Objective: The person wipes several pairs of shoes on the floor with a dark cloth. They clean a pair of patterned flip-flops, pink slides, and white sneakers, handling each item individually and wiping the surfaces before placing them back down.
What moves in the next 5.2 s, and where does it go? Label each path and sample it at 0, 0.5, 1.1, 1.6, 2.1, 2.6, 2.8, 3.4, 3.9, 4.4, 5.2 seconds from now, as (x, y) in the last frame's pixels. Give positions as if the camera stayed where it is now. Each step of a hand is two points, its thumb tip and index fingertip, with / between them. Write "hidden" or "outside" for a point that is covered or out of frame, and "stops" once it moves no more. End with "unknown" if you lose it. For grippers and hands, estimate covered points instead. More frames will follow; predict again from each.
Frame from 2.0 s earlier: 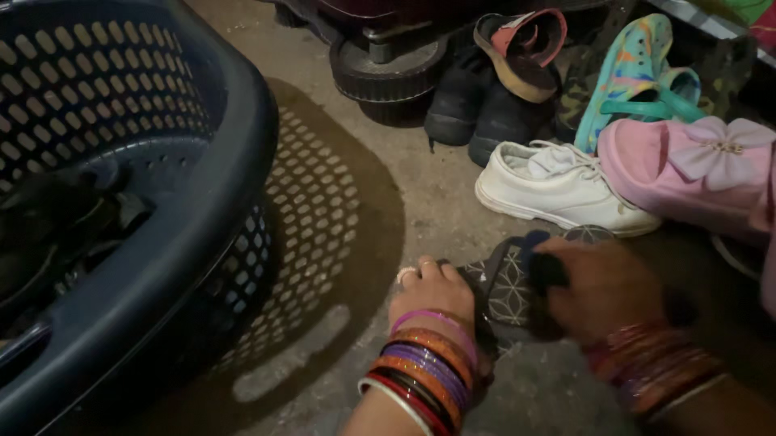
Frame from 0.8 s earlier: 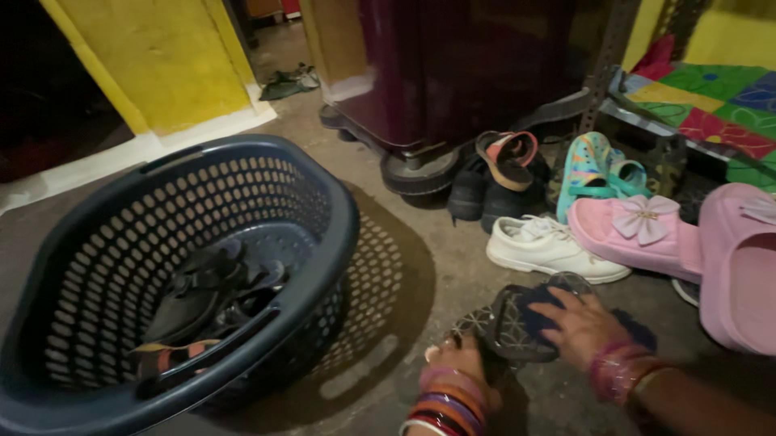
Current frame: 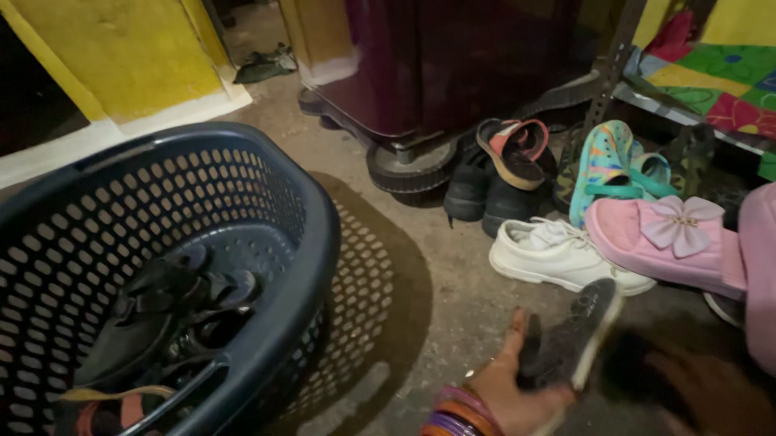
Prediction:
dark patterned flip-flop: (570, 348) (539, 395) (613, 355) (577, 356) (591, 357) (579, 361) (558, 346) (540, 318) (575, 349) (559, 327) (551, 310)
dark blue cloth: (633, 363) (546, 333) (726, 304) (643, 370) (668, 378) (686, 362) (618, 363) (596, 354) (640, 407) (604, 369) (593, 355)
left hand: (572, 391)/(515, 309) (517, 343)/(555, 353) outside/(573, 389) (518, 382)/(488, 301) (507, 371)/(489, 304) (537, 365)/(514, 314) (561, 380)/(512, 312) (537, 371)/(520, 311) (554, 387)/(521, 314) (549, 383)/(522, 316) (553, 377)/(521, 309)
right hand: (659, 407)/(651, 356) (564, 383)/(536, 350) (734, 284)/(722, 261) (648, 375)/(646, 345) (663, 371)/(660, 341) (694, 363)/(694, 335) (640, 372)/(641, 344) (597, 382)/(590, 348) outside/(628, 390) (606, 404)/(598, 362) (611, 388)/(590, 357)

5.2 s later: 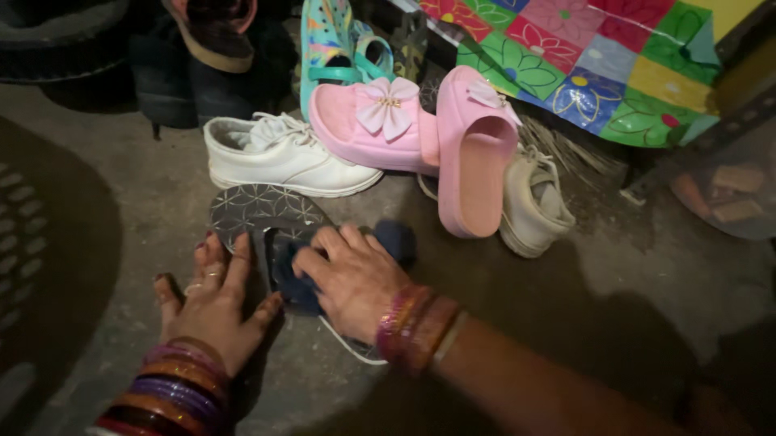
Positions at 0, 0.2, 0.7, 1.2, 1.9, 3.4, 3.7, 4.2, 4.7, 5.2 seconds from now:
dark patterned flip-flop: (274, 225) (296, 266) (282, 274) (256, 258) (279, 267) (241, 222) (309, 270) (301, 270) (253, 215) (230, 215)
dark blue cloth: (303, 266) (310, 211) (310, 200) (318, 205) (308, 202) (330, 199) (329, 219) (298, 204) (344, 206) (334, 200)
left hand: (280, 297)/(241, 231) (283, 295)/(232, 232) (284, 293)/(238, 229) (281, 290)/(235, 228) (282, 290)/(237, 229) (278, 284)/(248, 230) (278, 279)/(247, 224) (269, 279)/(243, 226) (269, 280)/(245, 223) (264, 288)/(245, 232)
right hand: (321, 294)/(300, 269) (316, 217)/(314, 184) (269, 208)/(256, 194) (268, 214)/(254, 199) (282, 218)/(268, 201) (261, 221)/(253, 197) (330, 236)/(312, 214) (305, 222)/(291, 205) (284, 217)/(272, 199) (252, 224)/(251, 197)

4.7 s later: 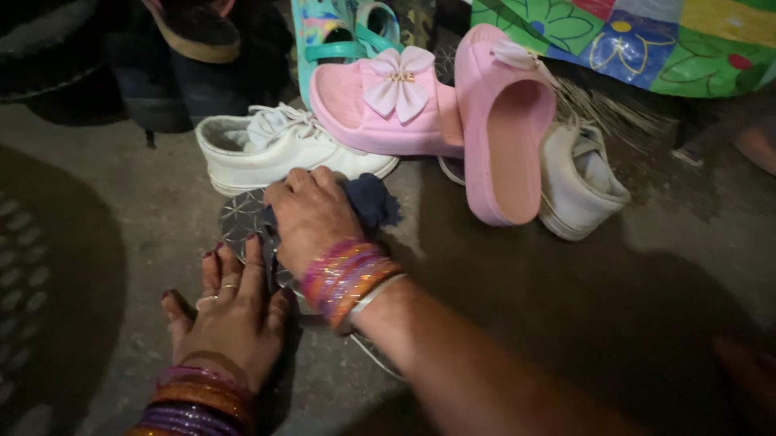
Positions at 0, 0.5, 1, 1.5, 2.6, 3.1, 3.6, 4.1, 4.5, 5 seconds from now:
dark patterned flip-flop: (257, 225) (233, 228) (299, 280) (316, 281) (317, 286) (339, 330) (341, 334) (311, 288) (329, 299) (323, 318)
dark blue cloth: (354, 203) (342, 198) (334, 210) (327, 226) (320, 211) (330, 192) (340, 196) (356, 217) (323, 228) (350, 198)
right hand: (289, 224)/(272, 206) (254, 236)/(248, 207) (301, 245)/(275, 215) (334, 246)/(315, 214) (313, 245)/(276, 221) (255, 239)/(224, 216) (270, 234)/(242, 201) (338, 255)/(311, 218) (329, 244)/(295, 209) (279, 224)/(245, 198)

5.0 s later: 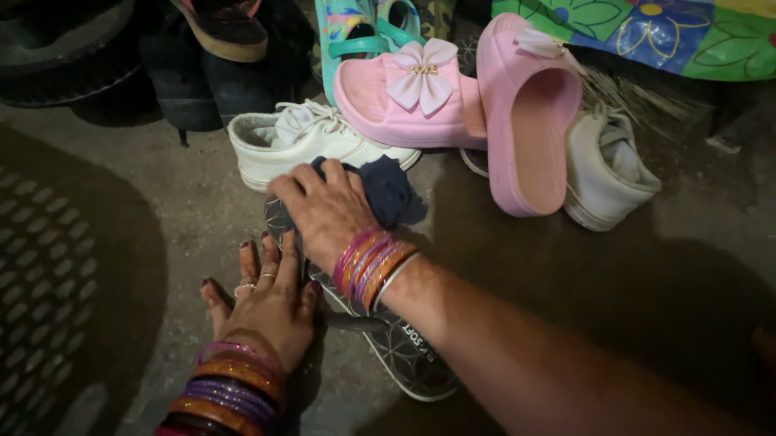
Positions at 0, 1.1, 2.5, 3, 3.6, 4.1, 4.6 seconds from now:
dark patterned flip-flop: (349, 308) (357, 285) (294, 266) (297, 280) (281, 271) (271, 270) (276, 279)
dark blue cloth: (376, 189) (385, 239) (337, 218) (356, 239) (358, 266) (343, 251) (320, 221)
left hand: (312, 285)/(288, 230) (306, 286)/(287, 230) (280, 288)/(298, 252) (270, 298)/(296, 274) (290, 344)/(262, 271) (296, 344)/(260, 280) (296, 341)/(258, 287)
right hand: (307, 215)/(275, 189) (392, 248)/(383, 211) (327, 249)/(305, 191) (364, 239)/(366, 196) (352, 294)/(342, 265) (350, 304)/(312, 282) (279, 250)/(252, 232)

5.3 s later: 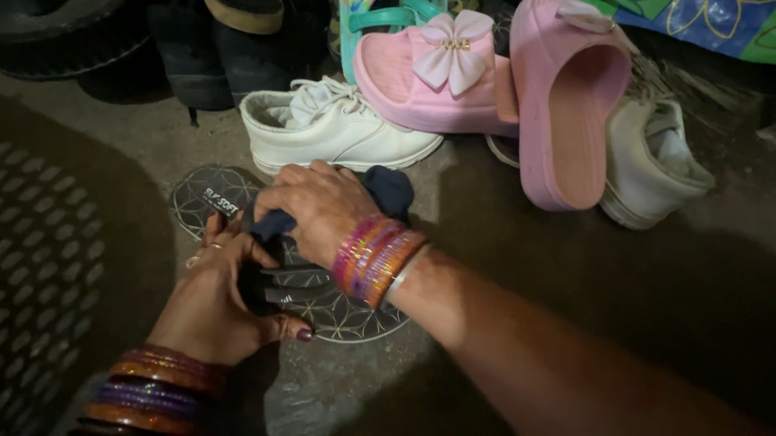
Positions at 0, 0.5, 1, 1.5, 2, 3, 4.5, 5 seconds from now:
dark patterned flip-flop: (286, 262) (282, 255) (288, 248) (283, 252) (295, 251) (249, 262) (193, 213) (184, 196)
dark blue cloth: (339, 201) (353, 223) (375, 255) (333, 191) (406, 242) (328, 237) (427, 217) (423, 219)
left hand: (311, 332)/(271, 271) (309, 328)/(272, 263) (305, 328)/(273, 261) (306, 317)/(263, 258) (309, 293)/(253, 228) (240, 276)/(208, 248) (158, 239)/(71, 223) (236, 253)/(193, 189)
right hand: (300, 238)/(264, 220) (342, 245)/(303, 227) (396, 295)/(353, 264) (299, 222)/(258, 207) (450, 268)/(402, 241) (362, 261)/(337, 225) (469, 237)/(439, 214) (383, 267)/(364, 234)

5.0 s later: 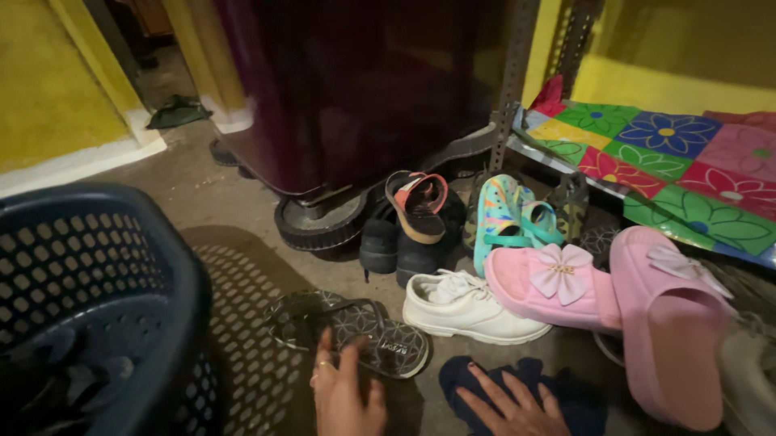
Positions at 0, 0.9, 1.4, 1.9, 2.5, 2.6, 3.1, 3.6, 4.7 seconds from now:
dark patterned flip-flop: (352, 333) (351, 317) (352, 299) stops
dark blue cloth: (521, 392) (523, 392) (490, 388) (478, 378) (517, 369) (509, 360) (484, 428) outside outside
pink slide with bow: (669, 325) (669, 325) (676, 326) (643, 294) (459, 395) (470, 405) (459, 383) (468, 395) (468, 378)
left hand: (374, 385)/(361, 331) (363, 371)/(379, 338) (620, 333)/(596, 294) (639, 345)/(598, 326) outside outside outside/(421, 375) outside/(432, 373) (455, 380)/(434, 358)
right hand: (480, 430)/(465, 392) (481, 421)/(462, 390) (481, 425)/(463, 392) (473, 426)/(462, 377) (516, 374)/(502, 336) (514, 367)/(508, 329) outside/(462, 423) outside outside/(454, 427)

